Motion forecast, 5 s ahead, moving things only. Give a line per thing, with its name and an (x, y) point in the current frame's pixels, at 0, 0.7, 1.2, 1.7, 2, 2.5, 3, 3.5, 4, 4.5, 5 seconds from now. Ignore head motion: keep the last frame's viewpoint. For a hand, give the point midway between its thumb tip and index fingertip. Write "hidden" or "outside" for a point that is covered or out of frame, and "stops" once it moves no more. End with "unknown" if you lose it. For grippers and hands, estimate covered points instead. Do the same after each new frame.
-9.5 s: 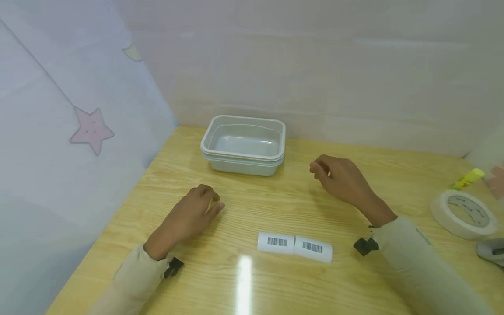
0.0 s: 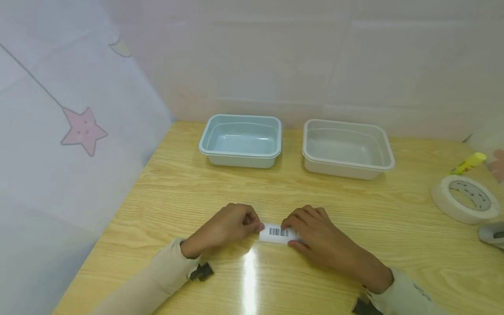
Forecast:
white barcode label: (278, 233) (277, 228) (280, 222) (285, 217) (284, 216) (281, 214) (278, 218) (280, 216) (283, 207) (293, 197) (296, 195)
left hand: (254, 227) (261, 218) (266, 215) (267, 218) (269, 219) (270, 218) (270, 221) (269, 219) (260, 211) (251, 207) (246, 209)
right hand: (280, 237) (274, 231) (270, 224) (278, 215) (277, 215) (277, 217) (269, 223) (277, 224) (288, 212) (299, 202) (306, 197)

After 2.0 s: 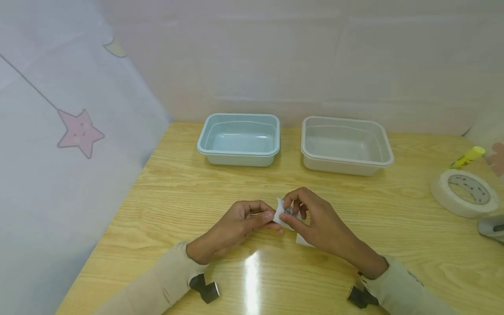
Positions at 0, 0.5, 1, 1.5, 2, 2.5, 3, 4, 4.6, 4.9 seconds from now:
white barcode label: (283, 214) (281, 213) (277, 216) (279, 214) (283, 205) (292, 196) (295, 193) (295, 192) (275, 203) (277, 199)
glossy white label backing paper: hidden hidden hidden hidden (273, 206) (270, 200) (269, 202) (272, 218) stops
left hand: (269, 217) (269, 217) (270, 220) (269, 218) (260, 209) (250, 206) (246, 208) (247, 210) (260, 204) (258, 205)
right hand: (277, 213) (276, 216) (269, 221) (277, 222) (287, 211) (299, 200) (306, 195) (305, 197) (280, 218) (275, 219)

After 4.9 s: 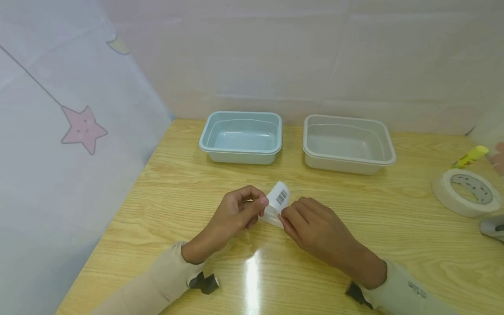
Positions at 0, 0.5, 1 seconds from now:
left hand: (260, 203) (256, 207) (244, 207)
right hand: (277, 217) (276, 217) (279, 196)

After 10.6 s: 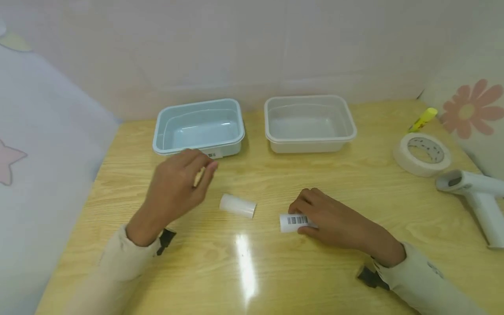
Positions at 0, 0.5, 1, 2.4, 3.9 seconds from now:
white barcode label: (297, 222) (292, 221) (291, 217) (283, 195) (280, 213)
left hand: (209, 168) (266, 224) (269, 216) (271, 213) (266, 218)
right hand: (288, 223) (283, 223) (280, 218) (276, 214) (273, 216)

